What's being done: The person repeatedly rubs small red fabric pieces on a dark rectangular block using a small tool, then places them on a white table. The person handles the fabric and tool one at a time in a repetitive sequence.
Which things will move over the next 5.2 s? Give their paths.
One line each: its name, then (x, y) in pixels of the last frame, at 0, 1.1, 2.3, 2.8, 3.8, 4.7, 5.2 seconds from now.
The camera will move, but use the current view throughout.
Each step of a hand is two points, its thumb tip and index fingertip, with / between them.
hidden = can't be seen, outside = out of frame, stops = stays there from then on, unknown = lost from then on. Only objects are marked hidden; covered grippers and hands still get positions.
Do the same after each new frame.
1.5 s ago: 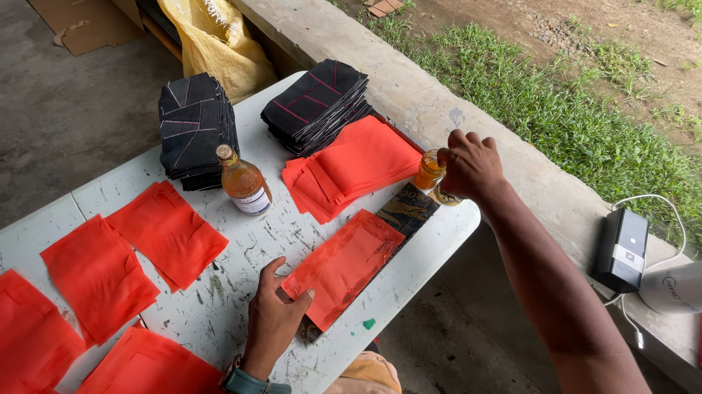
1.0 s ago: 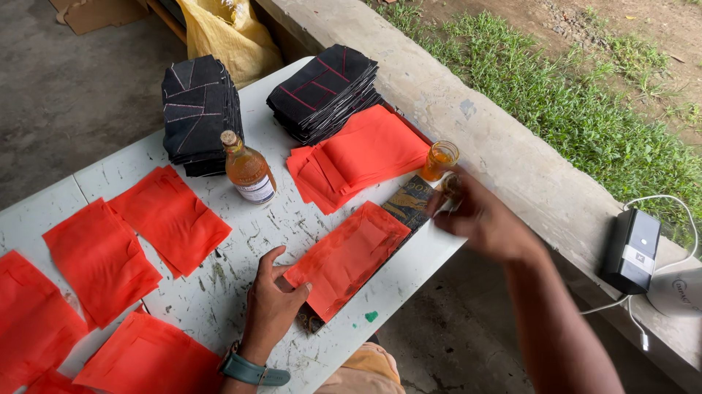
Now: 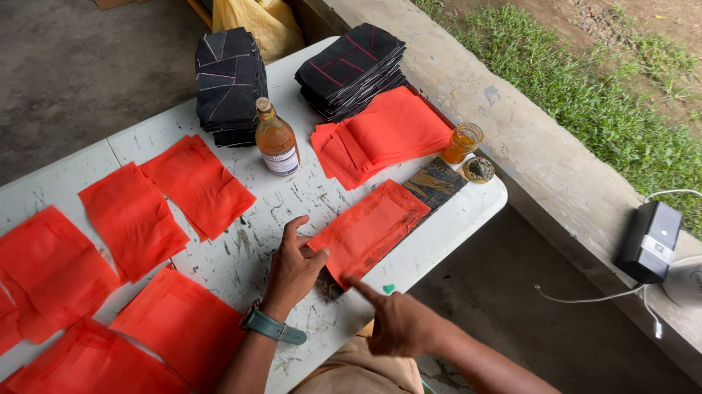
red rectangular fabric piece: (369, 233) (370, 238) (373, 238) (390, 235) (373, 220) (357, 218) (358, 217)
left hand: (328, 252)/(304, 219) (386, 209)/(375, 170) (386, 201)/(388, 162) (390, 222)/(385, 181) (346, 191)/(322, 183) (327, 186)/(307, 185) (328, 185)/(305, 183)
right hand: (391, 331)/(362, 266) (413, 286)/(389, 246) (425, 267)/(407, 237) (444, 229)/(447, 174) (488, 174)/(485, 140) (468, 279)/(435, 216) (411, 308)/(391, 245)

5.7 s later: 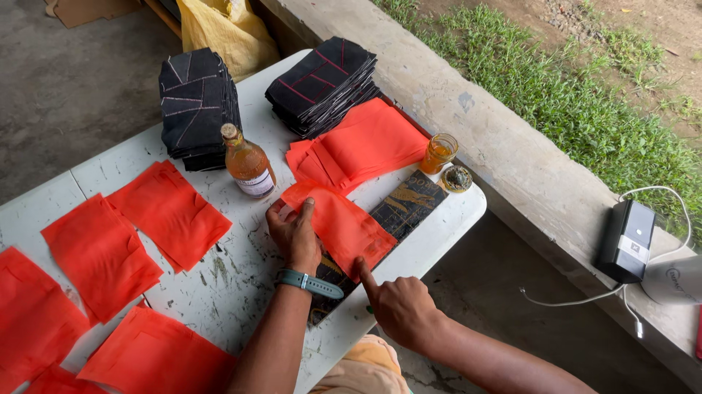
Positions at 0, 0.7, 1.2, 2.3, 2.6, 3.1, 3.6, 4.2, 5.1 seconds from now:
red rectangular fabric piece: (339, 229) (341, 232) (342, 231) (341, 227) (342, 225) (340, 226) (364, 230) (218, 258) outside
left hand: (309, 200)/(286, 199) (312, 203)/(289, 201) (314, 203)/(291, 199) (315, 198)/(292, 196) (316, 199)/(293, 195) (315, 200)/(289, 188) (351, 232)/(323, 203) (193, 274)/(112, 232) unknown
right hand: (390, 295)/(369, 247) (459, 171)/(452, 158) (440, 185)/(440, 158) (381, 321)/(368, 259) (391, 313)/(362, 261) (413, 277)/(390, 246) (421, 238)/(415, 195) (413, 232)/(410, 185) (283, 247)/(290, 188)

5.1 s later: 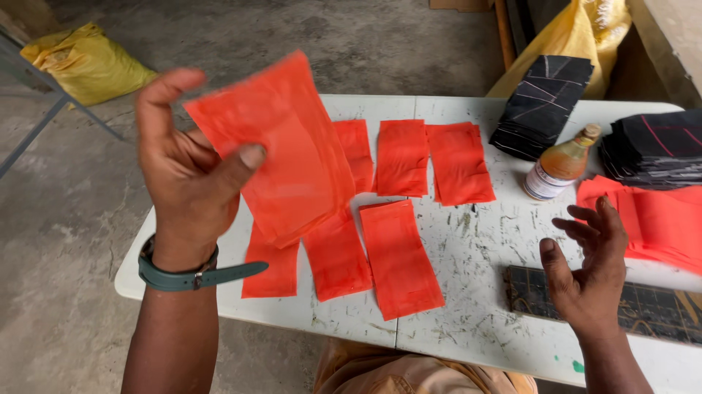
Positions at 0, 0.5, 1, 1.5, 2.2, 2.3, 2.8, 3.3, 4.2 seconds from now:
red rectangular fabric piece: (274, 151) (274, 261) (285, 241) (272, 254) hidden hidden hidden hidden hidden
red fabric piece with clipped corners: (675, 224) (675, 224) (675, 224) (675, 224) (675, 224) (675, 224) (685, 224) (658, 226) (600, 288)
left hand: (255, 148)/(196, 85) (254, 233)/(234, 191) (280, 213)/(263, 182) (267, 205)/(261, 193) (565, 301)/(569, 281) (573, 308)/(577, 286) (596, 306)/(582, 265) (645, 236)/(625, 190) (561, 283)/(560, 228)
right hand: (548, 243)/(603, 201) (549, 252)/(601, 213) (460, 278)/(479, 227) (529, 294)/(561, 249) (650, 260)/(681, 220) (644, 247)/(666, 205) (657, 241)/(686, 202) (632, 275)/(687, 237) (689, 318)/outside

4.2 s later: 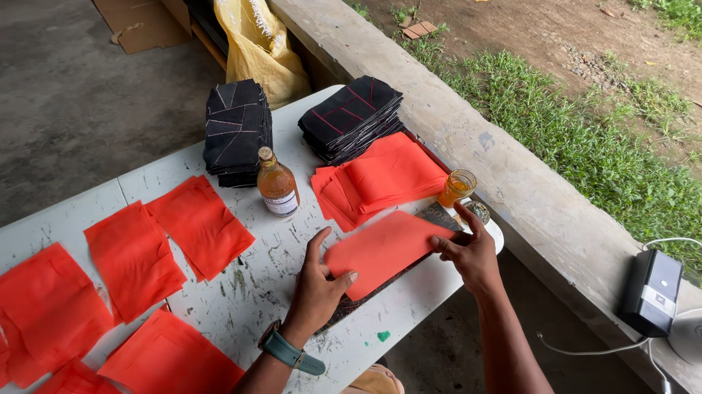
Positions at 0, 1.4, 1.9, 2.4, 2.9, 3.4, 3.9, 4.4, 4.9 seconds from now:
red fabric piece with clipped corners: (384, 252) (382, 264) (381, 262) (379, 260) (380, 257) (380, 262) stops
left hand: (352, 276)/(330, 230) (349, 295)/(341, 276) (348, 291)/(340, 274) (347, 293)/(339, 267) (347, 289)/(338, 261) stops
right hand: (433, 239)/(456, 207) (493, 208)/(471, 186) (494, 242)/(491, 186) (448, 295)/(443, 241) (403, 347)/(383, 272) (449, 292)/(434, 244) (488, 207)/(471, 182) (490, 203)/(467, 185) (439, 295)/(431, 239)

